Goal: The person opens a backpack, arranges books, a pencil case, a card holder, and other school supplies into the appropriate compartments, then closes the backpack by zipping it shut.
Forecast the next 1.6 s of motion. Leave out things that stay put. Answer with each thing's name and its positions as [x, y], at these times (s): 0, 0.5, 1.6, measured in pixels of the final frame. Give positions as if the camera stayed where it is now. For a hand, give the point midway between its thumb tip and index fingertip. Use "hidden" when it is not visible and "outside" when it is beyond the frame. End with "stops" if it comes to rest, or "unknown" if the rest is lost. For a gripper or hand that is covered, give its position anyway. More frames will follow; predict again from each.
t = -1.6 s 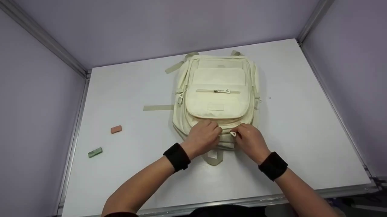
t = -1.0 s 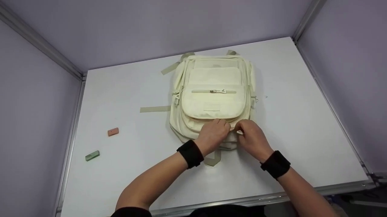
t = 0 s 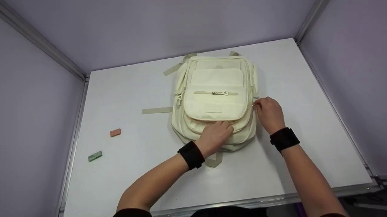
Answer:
left hand: [227, 131] [227, 131] [191, 98]
right hand: [255, 104] [256, 91] [206, 117]

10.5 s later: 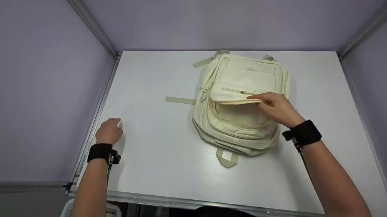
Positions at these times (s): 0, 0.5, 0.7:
green eraser: hidden [119, 128] [132, 121]
left hand: [121, 123] [122, 127] [134, 120]
right hand: [253, 100] [249, 108] [251, 105]

